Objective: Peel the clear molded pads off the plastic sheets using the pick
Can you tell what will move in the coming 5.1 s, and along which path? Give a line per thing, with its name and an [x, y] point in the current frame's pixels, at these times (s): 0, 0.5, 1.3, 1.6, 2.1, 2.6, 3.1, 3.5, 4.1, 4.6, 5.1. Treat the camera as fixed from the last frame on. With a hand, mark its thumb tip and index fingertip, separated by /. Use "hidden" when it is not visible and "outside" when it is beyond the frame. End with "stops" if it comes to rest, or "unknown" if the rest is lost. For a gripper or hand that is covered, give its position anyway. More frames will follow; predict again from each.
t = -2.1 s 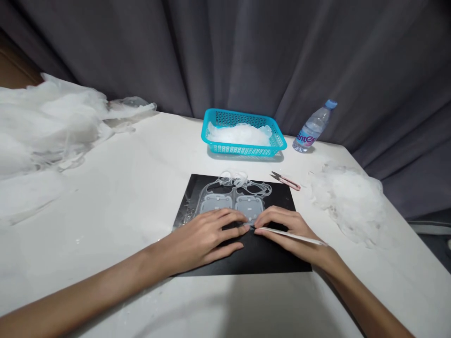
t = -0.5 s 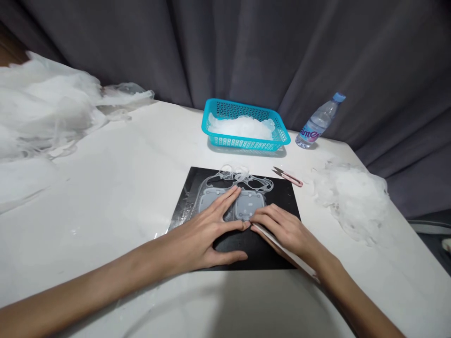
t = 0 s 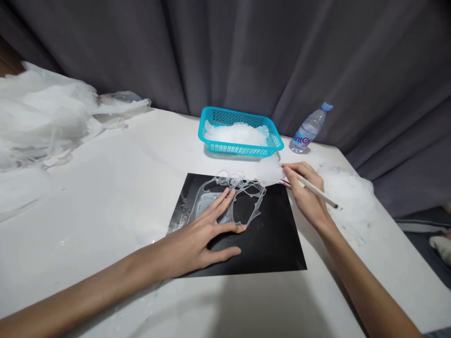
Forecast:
white flat pick: [311, 187] [314, 212] [256, 214] [273, 222] [264, 226] [265, 225] [262, 238] [252, 252] [262, 237] [258, 248] [251, 266]
clear molded pad: [270, 171] [227, 228] [231, 236] [227, 215] [226, 216] [230, 215] [226, 202] [233, 123] hidden hidden hidden
left hand: [236, 248]/[244, 229] [241, 209]/[239, 217] [227, 227]/[236, 222] [229, 197]/[229, 203] [221, 184]/[233, 197] [224, 188]/[242, 203] [222, 186]/[234, 192] [228, 120]/[229, 114] [211, 259]/[224, 234] [211, 265]/[224, 235] [215, 271]/[224, 241]
right hand: [285, 167]/[279, 169] [274, 190]/[250, 196] [255, 194]/[254, 198] [255, 198]/[250, 199] [245, 208]/[247, 211] [247, 205]/[249, 209] [240, 224]/[251, 223] [236, 236]/[246, 239] [230, 231]/[229, 233] [226, 238]/[225, 241] [226, 240]/[218, 243]

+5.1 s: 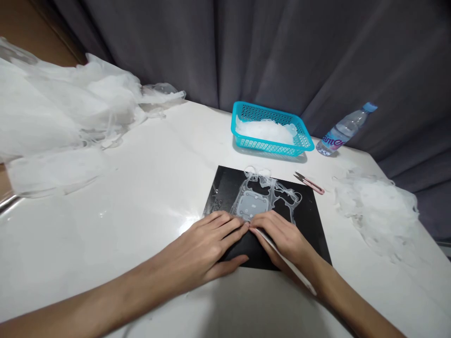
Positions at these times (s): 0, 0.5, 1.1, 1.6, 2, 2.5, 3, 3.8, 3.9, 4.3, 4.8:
white flat pick: [283, 259] [291, 253] [288, 272] [326, 229] [324, 251] [279, 200] [280, 204] [433, 191] [430, 189] [288, 213] [284, 216]
clear molded pad: [252, 206] [252, 206] [252, 204] [269, 189] [247, 230] [255, 231] [250, 212] [253, 211] [253, 212] [255, 216] [254, 216]
clear plastic sheet with cutouts: [270, 192] [270, 192] [270, 192] [268, 205] [266, 206] [266, 202] [278, 201] [410, 195] stops
left hand: [247, 258]/[253, 232] [245, 259]/[251, 230] [237, 248]/[251, 231] [243, 216]/[249, 219] [251, 216]/[244, 224] [247, 238]/[261, 234] [246, 200]/[255, 208] [232, 181]/[254, 205] [233, 181]/[255, 206] [230, 185]/[254, 210] [230, 184]/[255, 208]
right hand: [257, 230]/[248, 232] [261, 231]/[255, 234] [258, 225]/[248, 212] [284, 202]/[272, 199] [281, 210]/[260, 201] [274, 192]/[273, 199] [275, 195]/[283, 175] [422, 187]/[425, 174] [432, 180]/[427, 166] [290, 195]/[285, 196] [288, 196]/[281, 190]

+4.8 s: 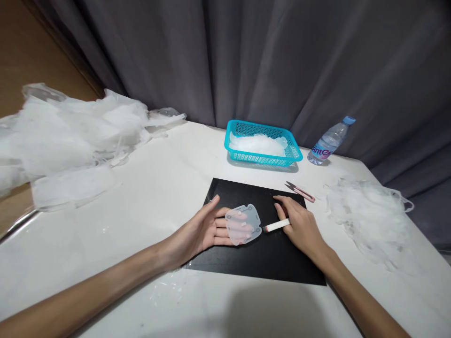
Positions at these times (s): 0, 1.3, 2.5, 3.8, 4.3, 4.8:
translucent plastic sheet of molded pads: hidden hidden hidden hidden [58, 168] outside
left hand: [221, 195]/[245, 217] [222, 197]/[244, 219] [138, 170]/[130, 162] [174, 182]/[171, 190] [96, 148]/[63, 143] outside

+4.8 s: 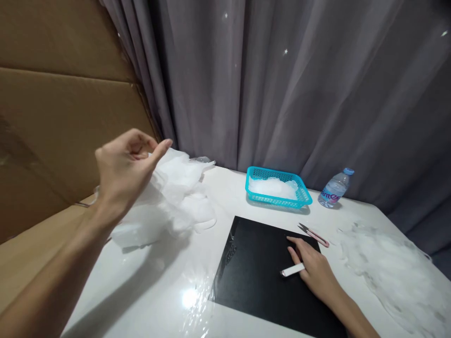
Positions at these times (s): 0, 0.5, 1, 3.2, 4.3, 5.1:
white flat pick: [292, 269] [298, 285] [285, 298] [308, 251] [287, 228] [311, 238]
translucent plastic sheet of molded pads: [148, 211] [270, 256] [251, 278] [266, 214] [280, 245] [277, 228]
left hand: [171, 145]/[156, 152] [265, 152]/[248, 174] [261, 222]/[254, 215] [256, 191]/[257, 192] [276, 205]/[274, 204] [277, 207]/[274, 201]
right hand: [292, 248]/[287, 241] [282, 262]/[276, 236] [268, 281]/[266, 257] [323, 238]/[309, 226] [282, 229]/[275, 215] [297, 228]/[302, 227]

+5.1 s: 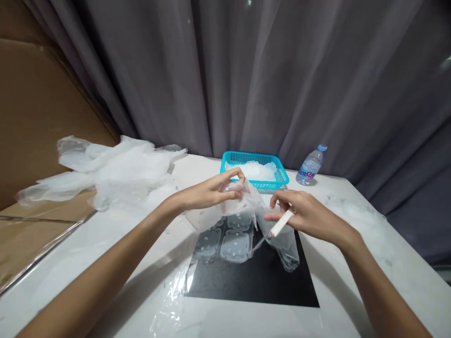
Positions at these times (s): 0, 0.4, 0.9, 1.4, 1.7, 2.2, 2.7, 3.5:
white flat pick: [282, 223] [273, 197] [276, 202] [309, 223] [270, 221] [265, 209] [265, 209] [259, 215]
translucent plastic sheet of molded pads: [247, 218] [246, 218] [249, 217] [244, 218] [246, 234] [252, 235] [256, 239] [256, 238]
left hand: [246, 195]/[243, 190] [243, 202]/[246, 194] [240, 185]/[243, 176] [233, 173]/[239, 176] [246, 193]/[252, 184] [254, 213]/[259, 192] [258, 216]/[253, 211] [256, 220]/[247, 219]
right hand: [267, 214]/[274, 212] [264, 211]/[260, 186] [276, 212]/[269, 209] [313, 224]/[309, 221] [271, 232]/[269, 222] [258, 217]/[255, 210] [259, 217]/[263, 221] [261, 221]/[259, 223]

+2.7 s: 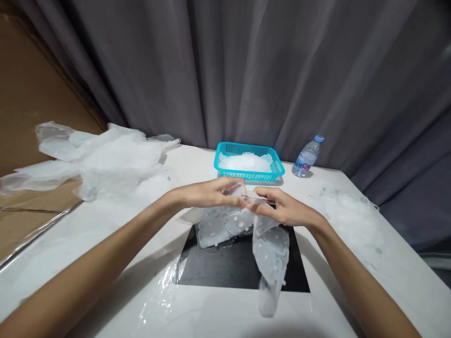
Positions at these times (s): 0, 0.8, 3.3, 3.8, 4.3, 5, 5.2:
white flat pick: [256, 199] [251, 205] [310, 210] [268, 215] [259, 214] [254, 218] [250, 222]
translucent plastic sheet of molded pads: [247, 228] [247, 228] [260, 234] [252, 231] [247, 218] [244, 224] [246, 225]
left hand: [250, 206]/[245, 201] [247, 210]/[239, 209] [238, 215]/[242, 202] [257, 237]/[247, 234] [245, 209]/[231, 213] [247, 215]/[239, 223] [249, 215]/[239, 221]
right hand: [250, 206]/[254, 211] [253, 211]/[251, 213] [311, 211]/[303, 212] [271, 227]/[268, 215] [258, 217]/[258, 227] [251, 216]/[245, 218] [249, 213]/[248, 217]

